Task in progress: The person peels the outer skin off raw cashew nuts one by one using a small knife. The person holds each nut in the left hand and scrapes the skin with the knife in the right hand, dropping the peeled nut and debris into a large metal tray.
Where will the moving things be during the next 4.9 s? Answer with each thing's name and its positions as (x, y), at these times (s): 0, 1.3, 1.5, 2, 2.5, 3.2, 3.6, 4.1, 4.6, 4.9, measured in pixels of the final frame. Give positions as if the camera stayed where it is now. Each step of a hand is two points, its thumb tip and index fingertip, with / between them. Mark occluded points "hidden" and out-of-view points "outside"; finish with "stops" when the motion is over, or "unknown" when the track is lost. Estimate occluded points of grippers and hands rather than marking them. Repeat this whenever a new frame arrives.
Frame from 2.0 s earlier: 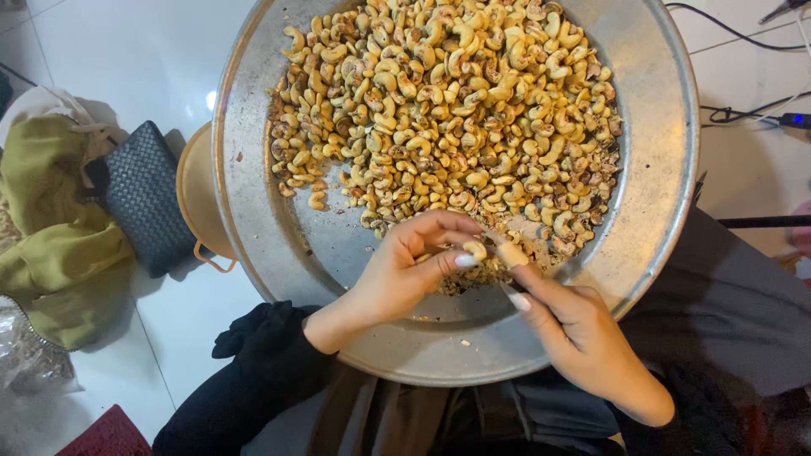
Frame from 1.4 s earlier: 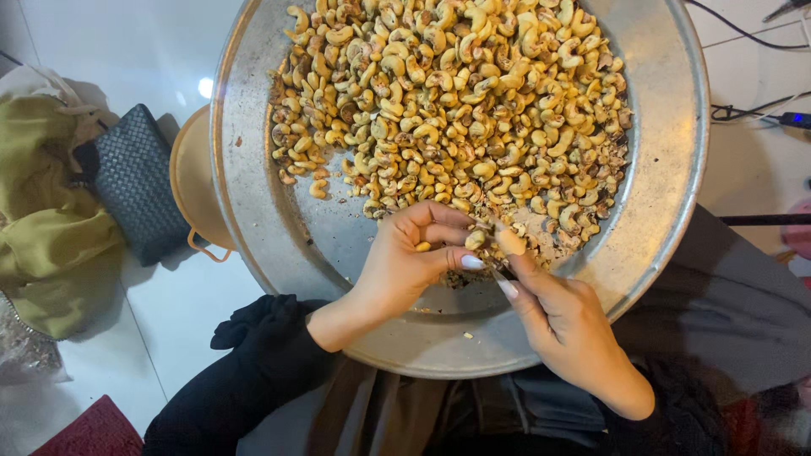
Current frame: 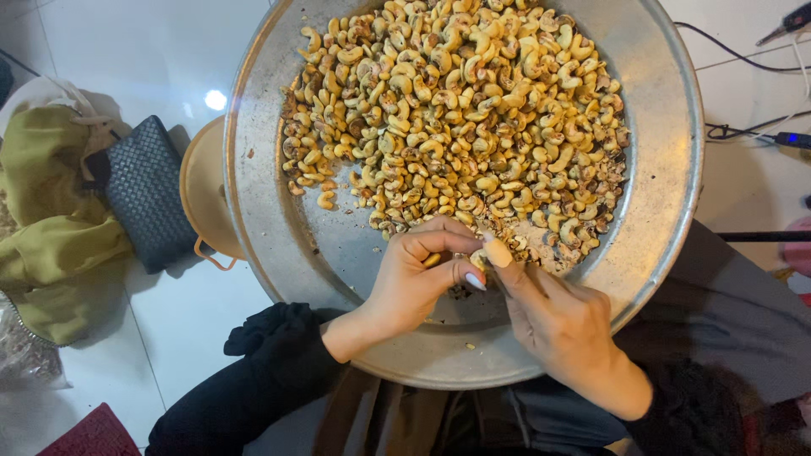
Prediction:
small knife: (494, 270) (489, 279) (494, 278) (493, 278) (511, 269) (547, 260) (532, 269) (490, 266) (489, 257) (491, 252)
left hand: (482, 269)/(482, 248) (483, 281)/(468, 264) (483, 280)/(475, 260) (479, 266)/(482, 265) (474, 257)/(475, 251) (466, 269)/(450, 247) (459, 230)/(468, 237) (456, 238)/(474, 240) (463, 225)/(466, 258) (468, 227)/(464, 263)
right hand: (510, 283)/(500, 249) (511, 302)/(482, 253) (513, 302)/(495, 263) (509, 299)/(494, 248) (528, 296)/(517, 254) (553, 286)/(547, 243) (539, 292)/(531, 245) (497, 292)/(494, 248) (498, 284)/(496, 235) (500, 275)/(497, 237)

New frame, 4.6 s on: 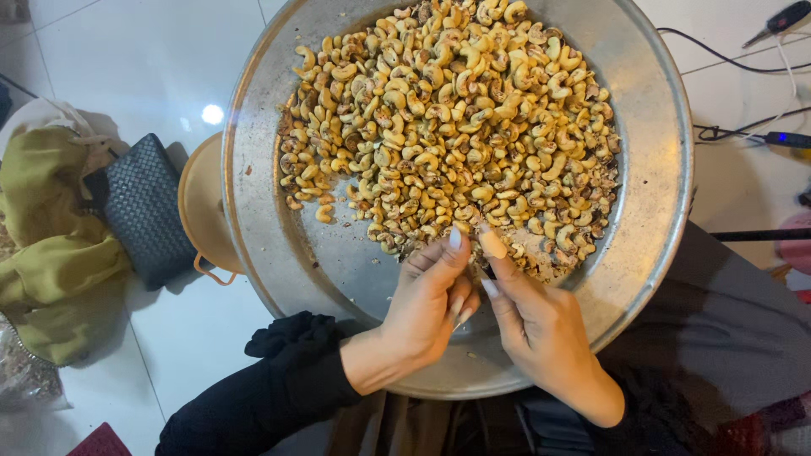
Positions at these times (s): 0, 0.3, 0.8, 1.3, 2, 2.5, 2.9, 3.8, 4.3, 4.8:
small knife: (487, 267) (488, 263) (490, 267) (494, 262) (524, 264) (587, 258) (596, 254) (578, 267) (570, 268) (582, 266)
left hand: (460, 238)/(464, 270) (464, 239)/(462, 275) (462, 237)/(465, 262) (464, 237)/(480, 250) (455, 229)/(463, 254) (459, 213)/(472, 248) (124, 131)/(178, 164) (457, 310)/(451, 303) (417, 301)/(414, 293) (391, 282)/(402, 252)
right hand: (496, 293)/(493, 245) (498, 285)/(494, 248) (496, 290)/(496, 244) (502, 286)/(495, 243) (525, 289)/(505, 266) (588, 279)/(591, 223) (594, 277)/(599, 222) (580, 286)/(576, 235) (574, 289)/(569, 238) (584, 284)/(577, 235)

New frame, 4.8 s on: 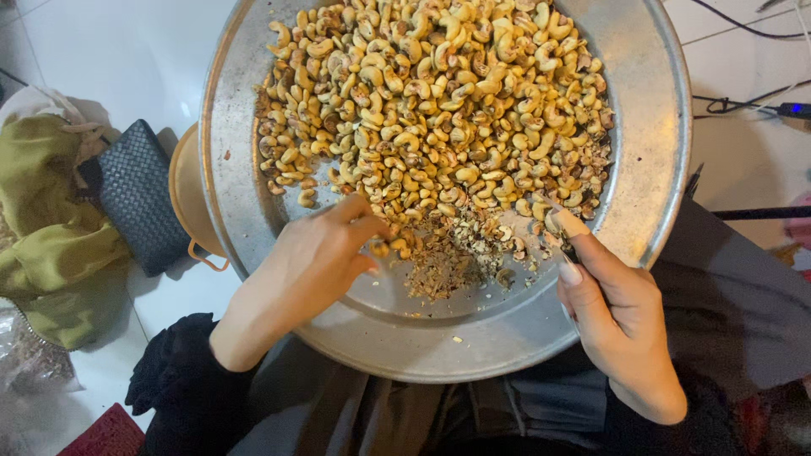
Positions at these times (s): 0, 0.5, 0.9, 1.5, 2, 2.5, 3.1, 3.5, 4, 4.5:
small knife: (566, 248) (561, 252) (573, 249) (573, 252) (587, 249) (613, 243) (611, 241) (606, 241) (626, 241) (601, 245)
left hand: (373, 267)/(383, 236) (500, 264)/(498, 260) (501, 204)/(496, 192) (519, 250)/(520, 243) (481, 239)/(503, 236) (497, 244)/(527, 229) (527, 248)/(540, 242) (553, 256)/(546, 256) (437, 245)/(423, 239) (388, 236)/(396, 226)
right hand: (567, 267)/(562, 216) (562, 274)/(557, 225) (574, 269)/(568, 216) (576, 273)/(568, 218) (587, 268)/(583, 212) (608, 259)/(606, 200) (609, 260)/(608, 202) (604, 261)/(603, 205) (619, 259)/(621, 203) (597, 263)/(597, 207)

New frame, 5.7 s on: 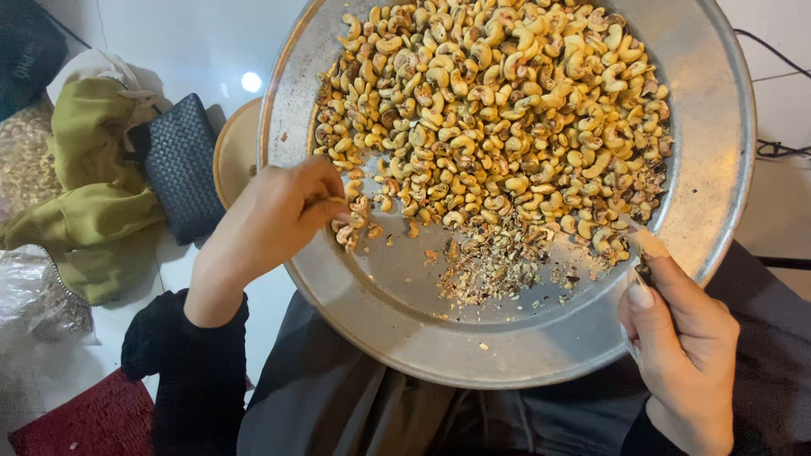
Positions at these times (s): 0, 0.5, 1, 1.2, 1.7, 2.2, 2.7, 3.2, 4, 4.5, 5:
small knife: (641, 269) (561, 277) (544, 285) (543, 287) (572, 276) (565, 279) (530, 284) (518, 286) (516, 289) (512, 284) (512, 282)
cashew nut: hidden (488, 218) (510, 254) (507, 256) hidden hidden hidden hidden hidden hidden hidden
cashew nut: hidden hidden hidden hidden hidden hidden (482, 226) (500, 254) (503, 267) stops
left hand: (349, 208)/(339, 201) (475, 221)/(500, 202) (509, 270)/(521, 236) (509, 270)/(518, 242) (450, 226)/(440, 209) (434, 222)/(419, 206) (472, 216)/(514, 222) (503, 265)/(509, 268) (504, 270)/(508, 287) (501, 262)/(504, 282) (503, 269)/(503, 280)
right hand: (638, 287)/(644, 228) (563, 302)/(566, 245) (554, 306)/(546, 252) (554, 310)/(547, 264) (579, 301)/(577, 252) (574, 304)/(574, 258) (534, 312)/(531, 264) (538, 310)/(524, 265) (529, 314)/(518, 253) (528, 305)/(517, 251) (522, 303)/(509, 245)

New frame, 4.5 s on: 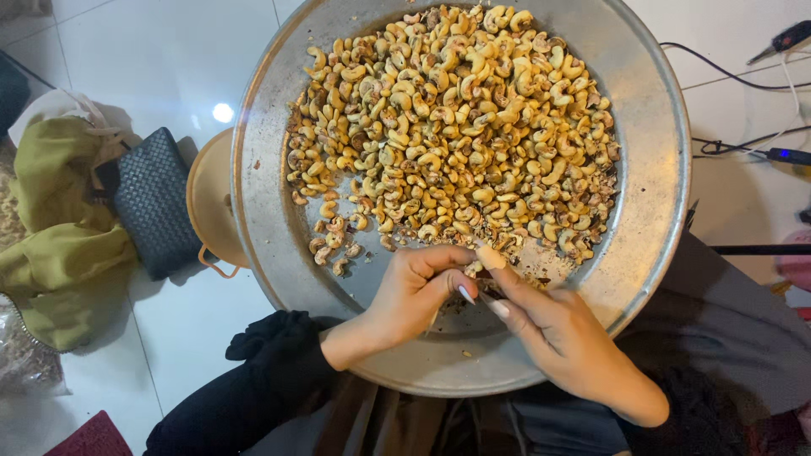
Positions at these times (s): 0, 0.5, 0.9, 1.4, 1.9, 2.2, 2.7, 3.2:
left hand: (473, 270)/(478, 289) (475, 277)/(477, 288) (470, 275)/(473, 288) (477, 271)/(483, 269) (471, 270)/(480, 264) (473, 270)/(474, 269) (469, 268)/(476, 266) (478, 285)/(467, 282)
right hand: (504, 310)/(488, 259) (497, 308)/(481, 254) (497, 306)/(482, 267) (494, 305)/(485, 243) (502, 295)/(491, 255) (498, 307)/(483, 255) (510, 285)/(487, 253) (508, 306)/(482, 258)

